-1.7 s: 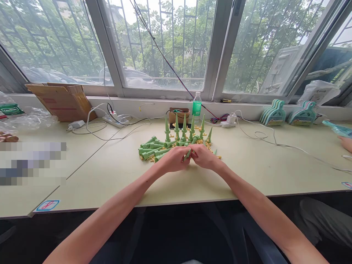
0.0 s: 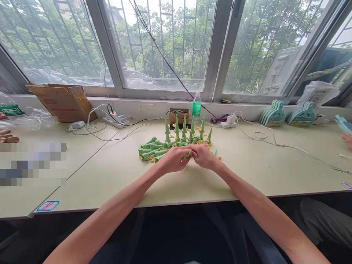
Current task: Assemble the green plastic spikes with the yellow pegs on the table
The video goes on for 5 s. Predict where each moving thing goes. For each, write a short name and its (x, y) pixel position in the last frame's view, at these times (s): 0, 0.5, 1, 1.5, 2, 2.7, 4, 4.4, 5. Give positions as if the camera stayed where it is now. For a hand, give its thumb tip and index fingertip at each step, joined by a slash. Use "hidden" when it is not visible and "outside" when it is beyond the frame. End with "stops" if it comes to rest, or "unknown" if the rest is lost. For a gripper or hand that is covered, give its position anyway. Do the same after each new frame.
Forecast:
green plastic spike: (187, 155) (185, 150) (182, 146) (183, 147) (183, 147) (183, 148) (185, 150) (183, 147) (181, 145)
left hand: (191, 157)/(192, 160) (188, 151)/(188, 155) (187, 145)/(185, 151) (188, 147)/(185, 153) (188, 147)/(187, 152) (189, 148)/(188, 151) (190, 151)/(189, 156) (189, 147)/(189, 151) (187, 144)/(187, 148)
right hand: (193, 153)/(192, 157) (191, 148)/(187, 152) (188, 150)/(186, 149) (189, 150)/(186, 150) (189, 149)/(193, 154) (189, 149)/(193, 156) (191, 152)/(193, 159) (189, 149)/(191, 156) (188, 148)/(189, 152)

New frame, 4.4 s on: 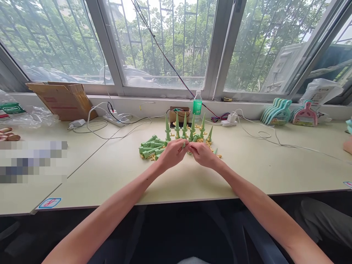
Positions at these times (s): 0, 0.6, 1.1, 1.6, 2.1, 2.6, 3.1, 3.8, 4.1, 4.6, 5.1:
right hand: (190, 148)/(191, 154) (188, 146)/(189, 151) (188, 147)/(186, 146) (188, 148)/(186, 148) (187, 151)/(185, 148) (187, 151)/(185, 150) (186, 153)/(190, 155) stops

